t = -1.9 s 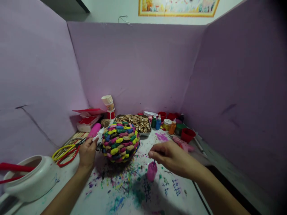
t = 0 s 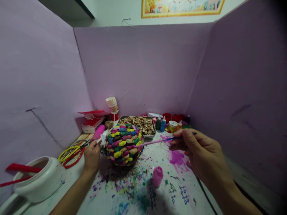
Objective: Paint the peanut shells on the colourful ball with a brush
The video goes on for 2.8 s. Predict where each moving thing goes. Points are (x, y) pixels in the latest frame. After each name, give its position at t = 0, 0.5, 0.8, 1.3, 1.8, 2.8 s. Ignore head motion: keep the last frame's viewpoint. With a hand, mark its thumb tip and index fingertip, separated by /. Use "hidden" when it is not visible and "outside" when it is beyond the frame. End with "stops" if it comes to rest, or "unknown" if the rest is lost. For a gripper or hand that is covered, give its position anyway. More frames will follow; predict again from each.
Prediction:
thin blue paintbrush with pink paint: (162, 140) (150, 146) (151, 147) (157, 141) stops
right hand: (182, 129)/(175, 136) (166, 140)/(160, 145) (167, 140)/(162, 146) (174, 135)/(167, 140) (169, 138)/(164, 142) (169, 140)/(163, 146)

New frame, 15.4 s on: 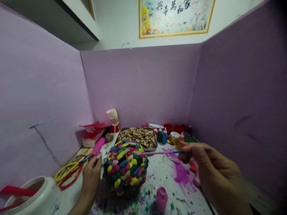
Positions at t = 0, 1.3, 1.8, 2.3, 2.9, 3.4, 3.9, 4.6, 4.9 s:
thin blue paintbrush with pink paint: (173, 152) (163, 159) (158, 162) (158, 160) (159, 158) (152, 155) (159, 151) (156, 154) (156, 155)
right hand: (191, 147)/(182, 149) (177, 157)/(172, 166) (172, 164)/(166, 170) (173, 160)/(168, 168) (172, 150)/(167, 156) (163, 143)/(162, 151) (173, 139)/(171, 147) (171, 142)/(168, 149) (170, 144)/(166, 150)

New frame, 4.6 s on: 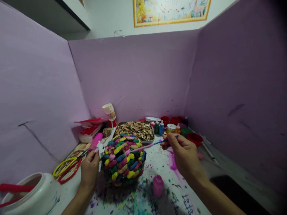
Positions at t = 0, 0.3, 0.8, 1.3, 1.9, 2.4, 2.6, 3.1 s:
thin blue paintbrush with pink paint: (152, 145) (152, 146) (154, 146) (157, 155) (157, 156) (158, 155) (157, 152) (160, 152)
right hand: (167, 132)/(164, 139) (165, 134)/(162, 141) (166, 138)/(163, 144) (166, 149)/(165, 160) (166, 150)/(163, 158) (170, 148)/(167, 157) (170, 148)/(168, 157) (174, 148)/(172, 154)

